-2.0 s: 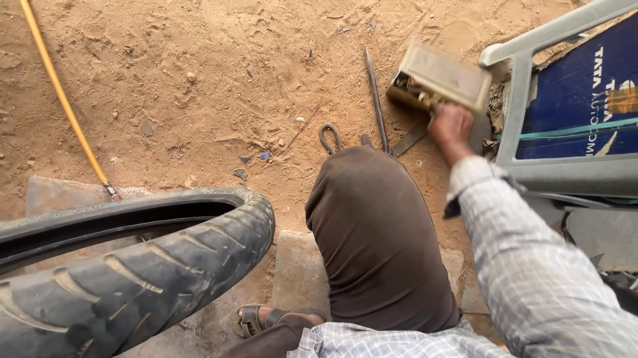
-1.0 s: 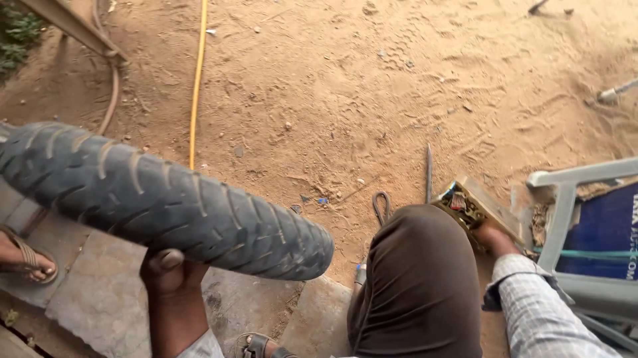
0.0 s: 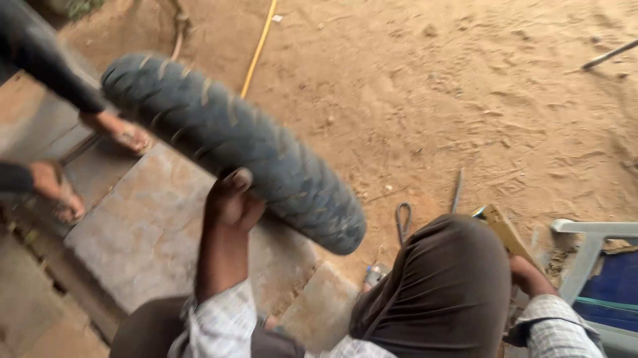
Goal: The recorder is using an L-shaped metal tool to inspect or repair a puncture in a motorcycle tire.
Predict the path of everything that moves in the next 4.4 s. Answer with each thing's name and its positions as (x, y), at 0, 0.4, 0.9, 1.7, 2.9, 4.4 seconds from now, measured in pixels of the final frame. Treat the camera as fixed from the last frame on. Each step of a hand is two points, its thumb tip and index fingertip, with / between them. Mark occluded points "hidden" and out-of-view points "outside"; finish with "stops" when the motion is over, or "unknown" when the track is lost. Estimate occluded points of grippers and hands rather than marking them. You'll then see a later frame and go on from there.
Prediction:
black motorcycle tire: (234, 151) (258, 145) (264, 153) (263, 138) stops
small beige lidded tool box: (503, 235) (510, 221) (465, 206) stops
left hand: (244, 178)/(263, 141) (276, 167)/(294, 141) (265, 149)/(289, 128) (260, 142)/(287, 124) (270, 141)/(296, 128) (274, 144)/(300, 130)
right hand: (542, 268)/(542, 267) (510, 246)/(509, 247) (424, 73)/(415, 78) (338, 170)/(330, 164) (318, 172)/(314, 164) (322, 177)/(322, 169)

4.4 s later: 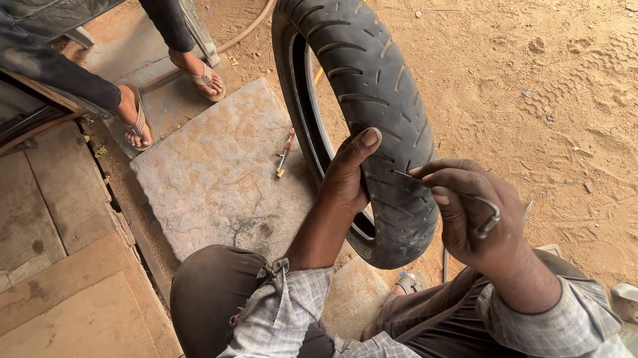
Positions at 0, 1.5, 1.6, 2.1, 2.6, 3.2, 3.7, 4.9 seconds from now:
black motorcycle tire: (357, 124) (358, 125) (359, 125) (360, 125) (359, 124) (354, 124) (355, 124) (342, 115)
L-shaped metal pick tool: (457, 191) (459, 158) (460, 163) (438, 193) (426, 185) (451, 179) (455, 166) (425, 179)
left hand: (370, 133)/(392, 123) (369, 132)/(390, 122) (370, 134)/(392, 122) (373, 132)/(396, 121) (374, 130)/(394, 119) (366, 130)/(385, 119) (363, 126)/(382, 120) (348, 110)/(361, 102)
right hand: (432, 186)/(432, 177) (446, 154)/(429, 156) (447, 160)/(432, 158) (409, 185)/(415, 176) (410, 181)/(409, 166) (440, 175)/(428, 168) (455, 164)/(435, 158) (415, 178)/(411, 163)

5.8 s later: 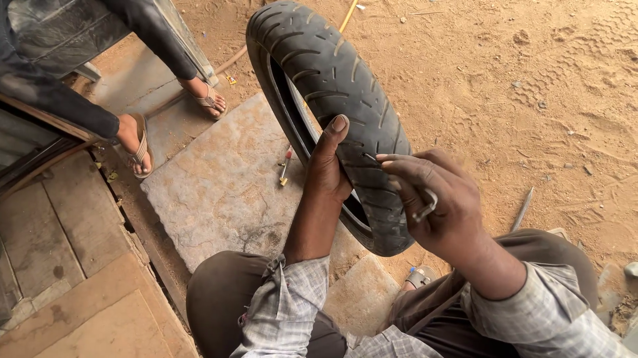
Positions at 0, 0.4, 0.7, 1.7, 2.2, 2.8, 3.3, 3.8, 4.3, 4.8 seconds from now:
L-shaped metal pick tool: (407, 177) (422, 151) (414, 168) (421, 172) (420, 174) (423, 160) (423, 154) (395, 198) (421, 167) (423, 159)
left hand: (337, 120)/(356, 114) (336, 121)/(351, 111) (332, 119)/(345, 109) (354, 121)/(373, 111) (347, 118)/(366, 107) (343, 117)/(359, 104) (342, 117)/(358, 104) (362, 123)/(380, 112) (345, 119)/(362, 102) (346, 117)/(360, 102)
right hand: (393, 175)/(388, 162) (419, 151)/(402, 148) (402, 171)/(394, 156) (403, 169)/(401, 163) (406, 174)/(400, 161) (412, 163)/(403, 155) (417, 155)/(408, 151) (380, 192)/(380, 175) (407, 168)/(405, 153) (414, 162)/(406, 149)

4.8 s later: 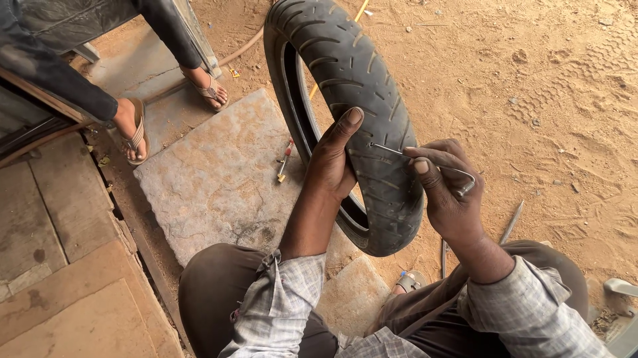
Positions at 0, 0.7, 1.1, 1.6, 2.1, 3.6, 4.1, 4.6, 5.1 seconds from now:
L-shaped metal pick tool: (427, 161) (430, 164) (406, 183) (434, 153) (428, 151) (427, 149) (440, 145) (427, 150) (422, 152)
left hand: (354, 114)/(367, 101) (354, 114)/(369, 101) (368, 118)/(381, 107) (358, 115)/(373, 101) (352, 112)/(367, 101) (353, 108)/(369, 98) (344, 117)/(365, 108) (344, 122)/(369, 113) (353, 124)/(379, 118)
right hand: (418, 164)/(410, 151) (417, 164)/(412, 152) (386, 177)/(397, 160) (422, 152)/(412, 149) (422, 152)/(409, 150) (419, 151)/(411, 147) (435, 145)/(424, 133) (390, 155)/(399, 146) (393, 157)/(399, 151)

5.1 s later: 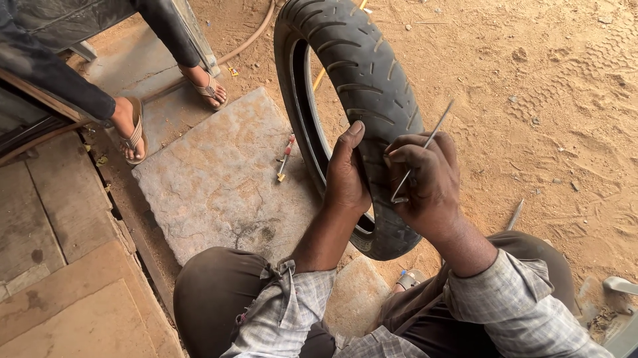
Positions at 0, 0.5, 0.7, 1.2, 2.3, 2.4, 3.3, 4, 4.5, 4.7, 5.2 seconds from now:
black motorcycle tire: (352, 123) (355, 122) (356, 121) (358, 121) (351, 122) (351, 122) (349, 123) (335, 121) (347, 131) (349, 133) (345, 138)
L-shaped metal pick tool: (421, 153) (476, 126) (479, 124) (487, 121) (448, 175) (445, 176) (492, 174) (475, 164) (466, 155) (466, 155) (466, 150)
left hand: (351, 125)/(378, 118) (349, 126)/(368, 113) (353, 132)/(367, 115) (361, 146)/(377, 122) (362, 141)/(377, 119) (364, 141)/(379, 118) (357, 145)/(377, 120) (326, 121)/(339, 98) (346, 149)/(363, 117) (352, 166)/(375, 129) (353, 190)/(368, 149)
right hand: (392, 158)/(398, 153) (448, 132)/(459, 118) (452, 127)/(461, 114) (461, 120)/(471, 112) (439, 170)/(419, 172) (433, 173)/(417, 172) (507, 176)/(466, 174) (470, 159)/(447, 155) (454, 159)/(444, 139) (454, 158)/(442, 142) (453, 152)/(447, 135)

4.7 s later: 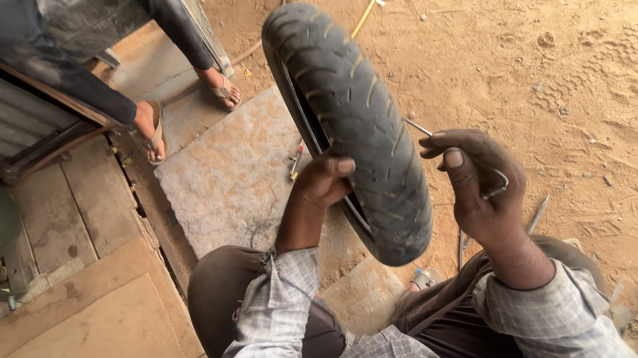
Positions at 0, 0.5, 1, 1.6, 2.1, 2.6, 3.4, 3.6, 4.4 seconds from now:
black motorcycle tire: (349, 132) (346, 137) (336, 124) (326, 121) (345, 149) (340, 140) (343, 144) stops
L-shaped metal pick tool: (463, 151) (464, 146) (458, 149) (425, 157) (445, 156) (442, 167) (467, 187) (459, 184) (457, 184)
left hand: (350, 164)/(377, 126) (353, 189)/(370, 147) (331, 141)/(349, 117) (311, 133)/(333, 115) (313, 141)/(328, 114) (302, 99)/(325, 88) (331, 158)/(342, 128) (336, 164)/(347, 137) (348, 169)/(355, 136)
right hand: (450, 154)/(439, 138) (450, 148)/(445, 132) (445, 148)/(439, 136) (404, 153)/(385, 153) (420, 152)/(392, 154) (411, 162)/(392, 160) (452, 181)/(429, 174) (438, 181)/(421, 174) (430, 178)/(419, 177)

